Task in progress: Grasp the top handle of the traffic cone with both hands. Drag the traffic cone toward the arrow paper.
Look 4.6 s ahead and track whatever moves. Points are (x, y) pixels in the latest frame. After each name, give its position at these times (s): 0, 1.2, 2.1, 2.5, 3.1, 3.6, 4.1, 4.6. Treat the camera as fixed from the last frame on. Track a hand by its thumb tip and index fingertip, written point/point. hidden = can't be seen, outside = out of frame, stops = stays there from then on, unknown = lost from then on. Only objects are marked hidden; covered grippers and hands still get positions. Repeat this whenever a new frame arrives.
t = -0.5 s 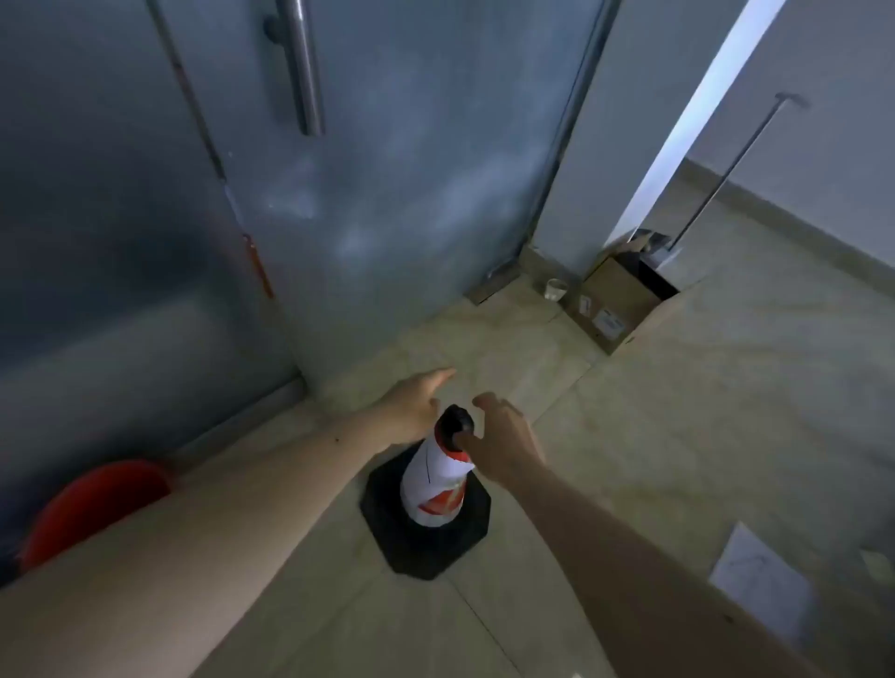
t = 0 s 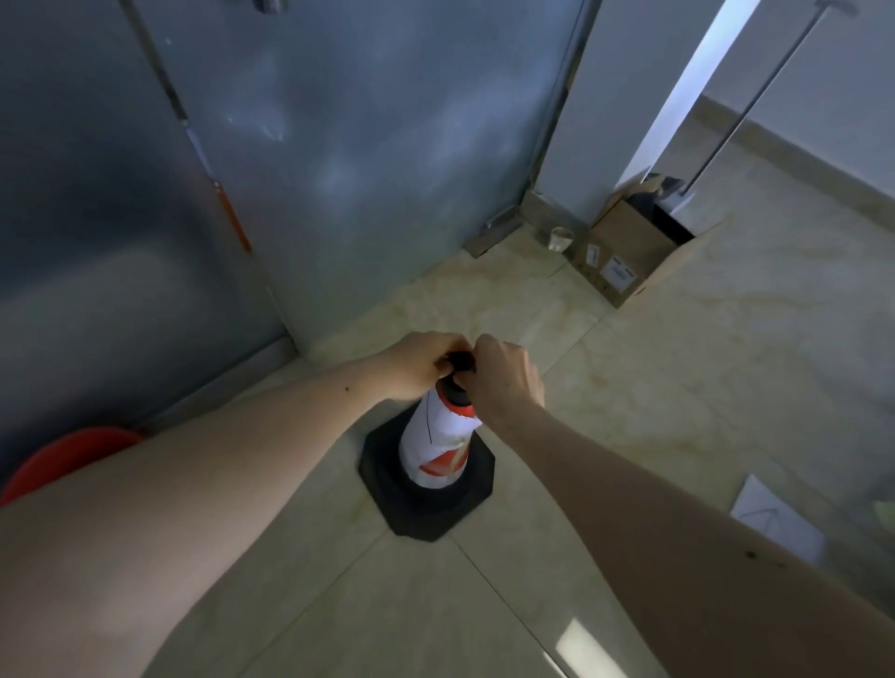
traffic cone with black base: (435, 447) (521, 548) outside outside outside outside outside outside
left hand: (452, 359)/(471, 360) (555, 445)/(551, 447) outside outside outside outside outside outside
right hand: (465, 365)/(480, 361) (584, 445)/(583, 438) outside outside outside outside outside outside

